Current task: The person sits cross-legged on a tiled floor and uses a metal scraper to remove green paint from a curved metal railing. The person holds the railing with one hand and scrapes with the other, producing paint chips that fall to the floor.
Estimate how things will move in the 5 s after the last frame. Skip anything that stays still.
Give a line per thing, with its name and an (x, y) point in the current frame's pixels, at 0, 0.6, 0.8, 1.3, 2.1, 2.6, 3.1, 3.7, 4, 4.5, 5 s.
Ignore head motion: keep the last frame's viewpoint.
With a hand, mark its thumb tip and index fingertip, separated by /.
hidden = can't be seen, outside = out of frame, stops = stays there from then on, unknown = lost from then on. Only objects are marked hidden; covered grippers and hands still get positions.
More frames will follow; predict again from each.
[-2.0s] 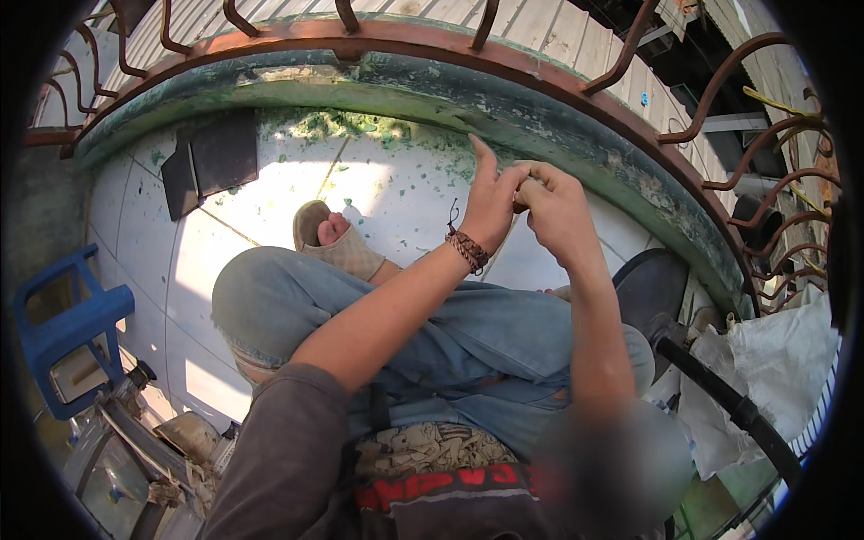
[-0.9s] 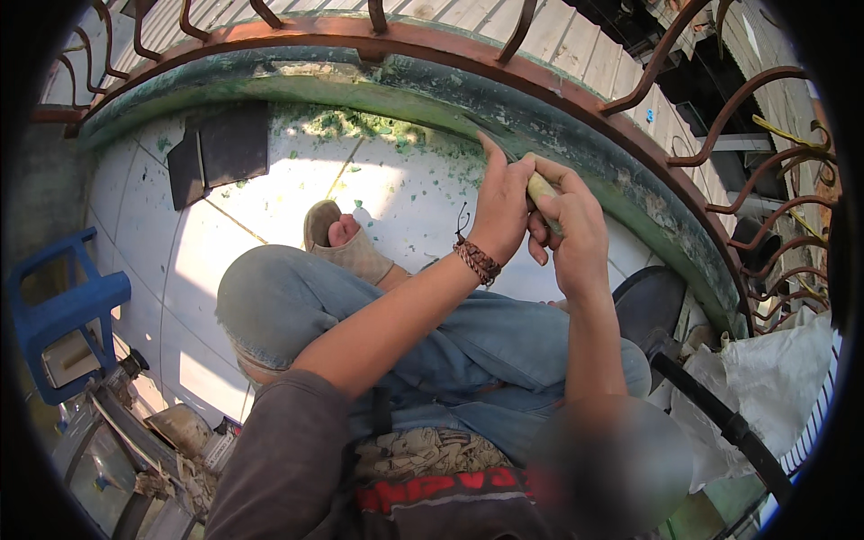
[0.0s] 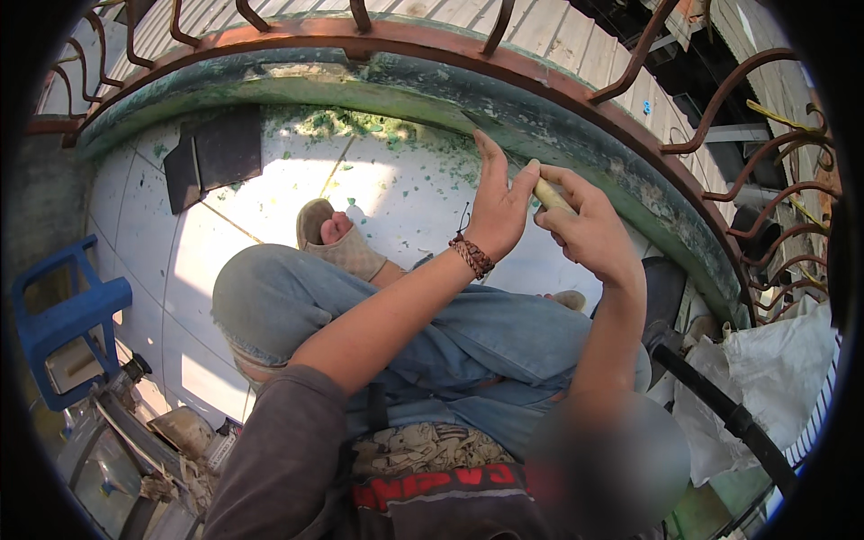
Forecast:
metal scraper with pale wooden handle: (517, 165) (518, 166) (495, 162) (507, 168) (501, 166) (485, 160) (476, 154) (472, 158) (455, 143) (452, 143) (481, 156)
left hand: (526, 161)/(471, 124) (532, 174)/(478, 128) (516, 164)/(463, 124) (524, 172)/(471, 125) (517, 174)/(464, 123) (503, 165)/(451, 118) (495, 159)/(440, 116) (486, 158)/(433, 111) (473, 148)/(420, 108) (466, 143)/(411, 105) (500, 163)/(442, 111)
right hand: (542, 211)/(535, 177) (531, 214)/(525, 181) (519, 209)/(513, 179) (521, 215)/(515, 183) (512, 204)/(506, 175) (500, 197)/(495, 169) (489, 191)/(486, 165) (483, 192)/(479, 167) (471, 181)/(466, 157) (468, 181)/(461, 157) (494, 195)/(487, 166)

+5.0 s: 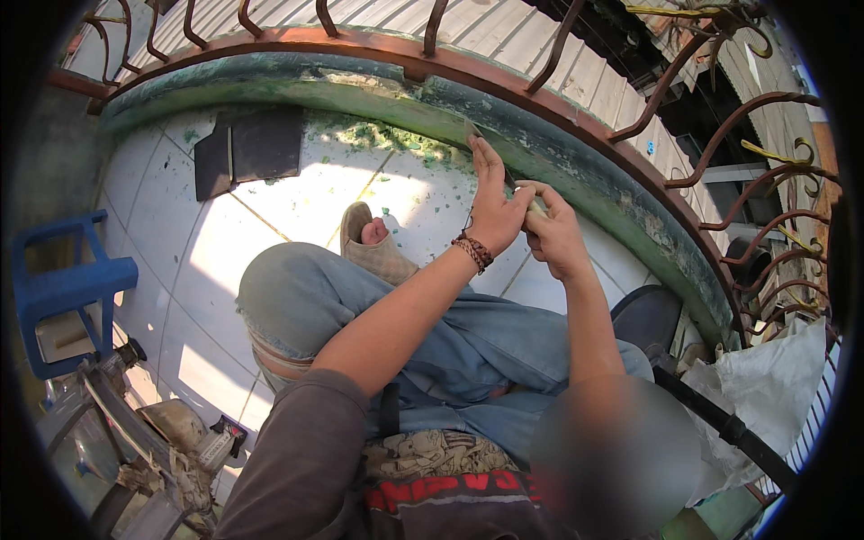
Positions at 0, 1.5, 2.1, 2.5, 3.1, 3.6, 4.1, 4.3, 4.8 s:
metal scraper with pale wooden handle: (509, 178) (516, 189) (507, 183) (522, 180) (517, 182) (528, 179) (530, 182) (522, 176) (502, 170)
left hand: (525, 186)/(477, 135) (534, 199)/(486, 149) (527, 190)/(484, 154) (529, 189)/(486, 150) (531, 188)/(487, 152) (537, 187)/(496, 149) (543, 185)/(497, 154) (531, 183)/(485, 152) (508, 171)/(484, 147)
right hand: (519, 214)/(513, 188) (522, 217)/(520, 195) (523, 216)/(524, 191) (532, 212)/(531, 185) (533, 208)/(535, 185) (542, 209)/(543, 181) (558, 207)/(539, 193) (542, 199)/(527, 188) (517, 197)/(498, 181)

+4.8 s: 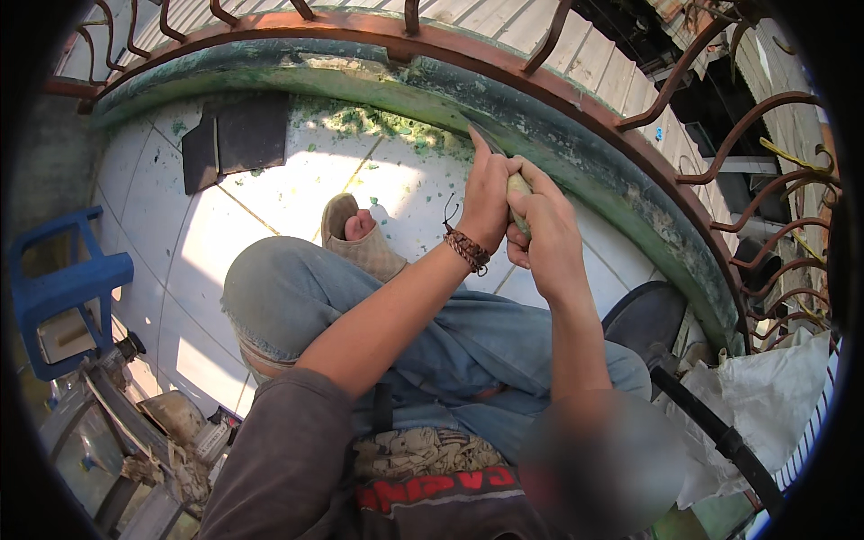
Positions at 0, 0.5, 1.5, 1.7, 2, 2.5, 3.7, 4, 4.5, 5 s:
metal scraper with pale wooden handle: (499, 159) (492, 155) (465, 143) (464, 142) (464, 140) (474, 144) (477, 141) (472, 137) (469, 137) (497, 150)
left hand: (506, 160)/(482, 132) (495, 152)/(483, 129) (468, 141)/(480, 142) (464, 136)/(479, 142) (465, 128)/(478, 137) (487, 140)/(486, 136) (474, 128)/(443, 107) (466, 125)/(470, 116) (467, 126)/(454, 106) (495, 140)/(456, 121)
right hand: (514, 191)/(494, 172) (502, 185)/(490, 163) (474, 172)/(468, 152) (475, 170)/(466, 152) (486, 165)/(469, 146) (505, 160)/(483, 147) (518, 157)/(483, 144) (510, 155)/(475, 143) (506, 154)/(475, 140) (522, 164)/(510, 152)

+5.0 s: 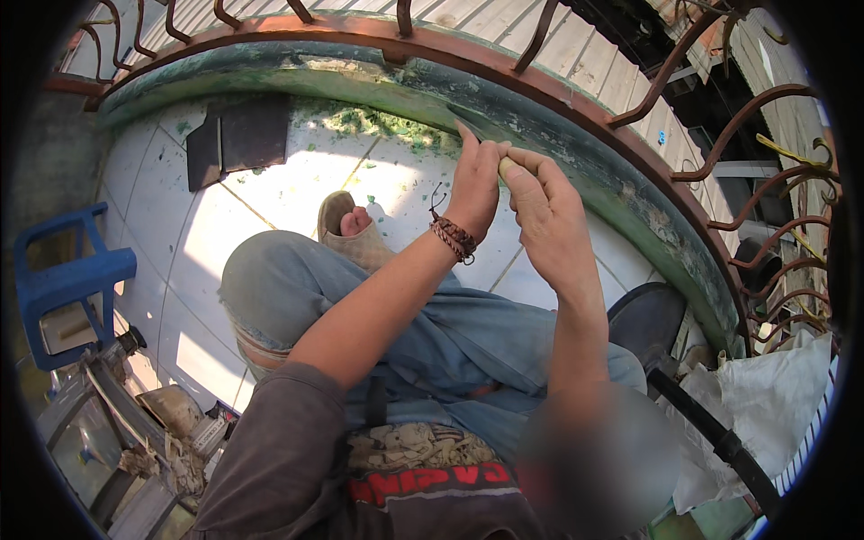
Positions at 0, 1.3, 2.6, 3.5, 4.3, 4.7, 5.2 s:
metal scraper with pale wooden handle: (490, 150) (518, 179) (459, 243) (428, 242) (518, 245) (569, 209) (520, 219)
left hand: (489, 140)/(453, 122) (539, 170)/(496, 129) (278, 361)/(237, 292) (461, 257)/(461, 203) (428, 124)/(424, 105) (474, 204)/(462, 207) (506, 308)/(497, 302)
right hand: (512, 162)/(502, 151) (529, 224)/(527, 217) (468, 266)/(489, 270) (419, 270)/(431, 267) (533, 270)/(554, 269) (572, 239)/(579, 209) (541, 253)/(557, 244)

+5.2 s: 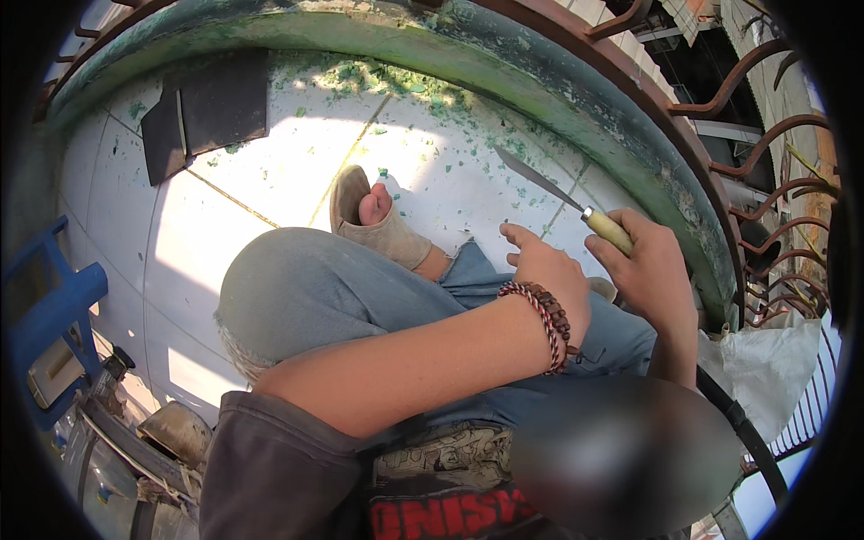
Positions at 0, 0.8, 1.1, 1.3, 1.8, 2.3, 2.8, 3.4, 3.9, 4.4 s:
metal scraper with pale wooden handle: (570, 201) (518, 162) (525, 142) (533, 146) (527, 139) (523, 141) (500, 122) (516, 129) (490, 117) (489, 119)
left hand: (557, 300)/(542, 290) (562, 364)/(564, 343) (569, 348)/(571, 327) (570, 341)/(580, 323) (589, 317)/(594, 301) (598, 301)/(597, 275) (627, 279)/(621, 263) (616, 243)/(610, 228) (617, 241)/(613, 231) (620, 234)/(619, 214)
right hand: (596, 243)/(608, 230) (521, 206)/(535, 216) (526, 174)/(539, 155) (526, 180)/(546, 153) (526, 177)/(541, 151) (517, 183)/(538, 148) (509, 166)/(525, 136) (506, 169)/(527, 145) (501, 159)/(519, 133) (500, 161)/(517, 135)

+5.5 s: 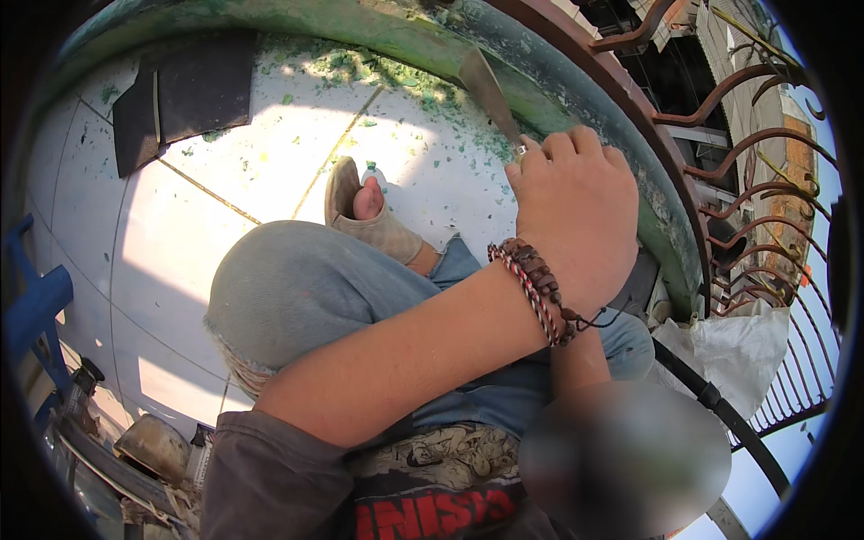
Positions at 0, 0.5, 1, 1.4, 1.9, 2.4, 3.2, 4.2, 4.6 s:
metal scraper with pale wooden handle: (512, 132) (526, 137) (497, 113) (515, 122) (495, 114) (515, 125) (486, 101) (488, 101) (535, 143)
left hand: (609, 212)/(592, 164) (571, 134)/(494, 91) (556, 108)/(467, 69) (564, 128)/(481, 76) (549, 120)/(463, 69) (554, 131)/(479, 77) (533, 94)/(453, 63) (530, 83)/(438, 51) (573, 140)/(507, 95)
right hand: (536, 202)/(546, 175) (527, 188)/(537, 164) (506, 165)/(520, 159) (515, 180)/(528, 172) (495, 172)/(508, 152) (511, 173)/(522, 159) (489, 158)/(500, 131) (495, 160)/(505, 149) (540, 186)/(549, 160)

